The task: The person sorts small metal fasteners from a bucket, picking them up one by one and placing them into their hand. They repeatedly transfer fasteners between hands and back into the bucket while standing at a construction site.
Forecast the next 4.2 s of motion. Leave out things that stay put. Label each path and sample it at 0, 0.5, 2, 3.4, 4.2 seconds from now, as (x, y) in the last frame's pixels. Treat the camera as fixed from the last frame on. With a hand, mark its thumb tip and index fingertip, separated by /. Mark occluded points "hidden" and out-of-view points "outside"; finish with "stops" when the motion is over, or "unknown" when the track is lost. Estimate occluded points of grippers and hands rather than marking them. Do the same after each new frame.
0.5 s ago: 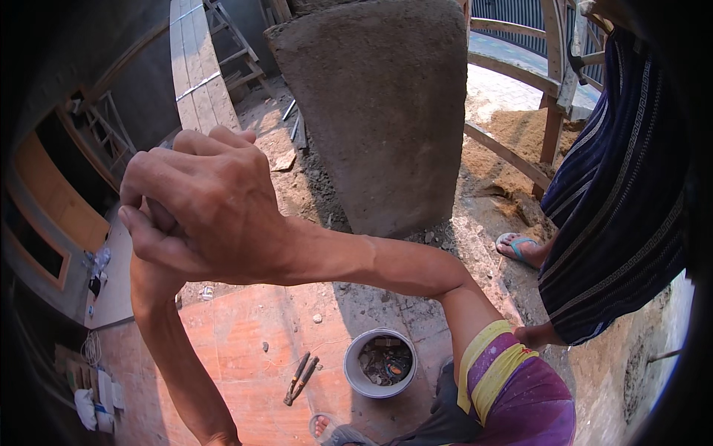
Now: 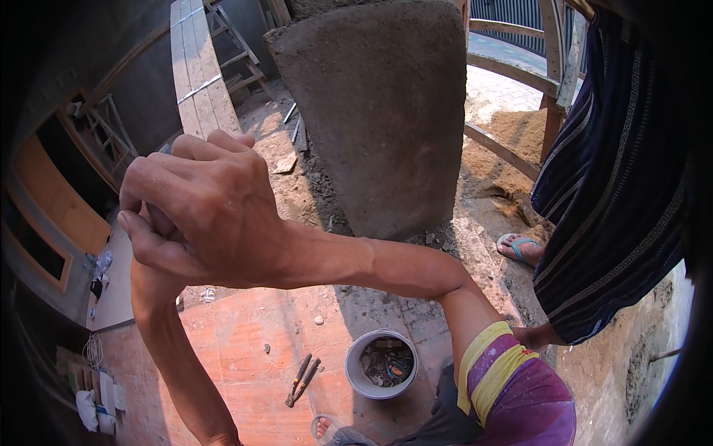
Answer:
right hand: (135, 217)/(146, 207) (128, 192)/(141, 176) (132, 189)/(145, 180) (113, 215)/(132, 184) (112, 211)/(112, 154)

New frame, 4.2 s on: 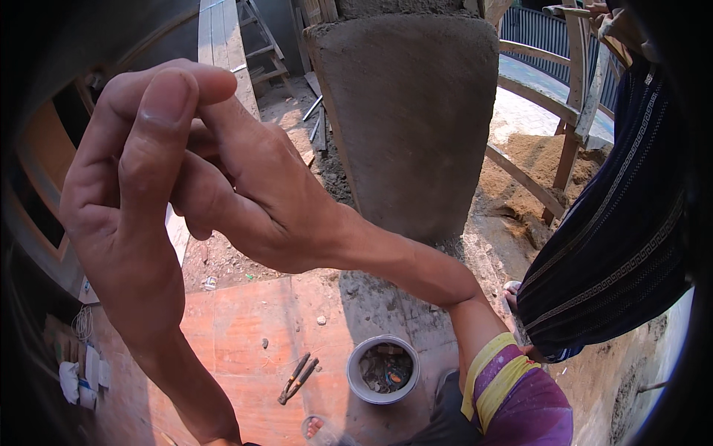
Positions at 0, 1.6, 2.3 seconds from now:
left hand: (163, 80)/(213, 89) (282, 339)/(282, 342) outside
right hand: (161, 167)/(162, 108) (313, 320)/(317, 313) (331, 412)/(339, 408)

